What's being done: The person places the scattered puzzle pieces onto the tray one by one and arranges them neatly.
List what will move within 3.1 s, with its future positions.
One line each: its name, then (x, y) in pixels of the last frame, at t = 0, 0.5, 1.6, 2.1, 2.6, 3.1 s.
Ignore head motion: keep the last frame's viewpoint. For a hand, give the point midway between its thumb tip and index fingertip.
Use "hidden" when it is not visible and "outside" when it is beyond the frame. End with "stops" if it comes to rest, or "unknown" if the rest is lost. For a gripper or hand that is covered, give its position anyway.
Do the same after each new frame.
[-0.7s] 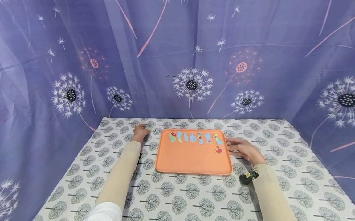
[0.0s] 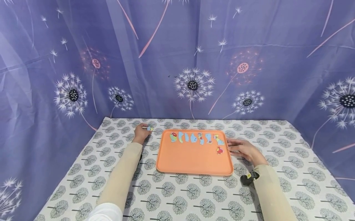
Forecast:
light blue puzzle piece with yellow patch: (150, 129) (151, 129) (178, 134) (197, 140) (208, 145) (210, 148)
left hand: (152, 129) (151, 127) (179, 133) (198, 138) (209, 145) (210, 148)

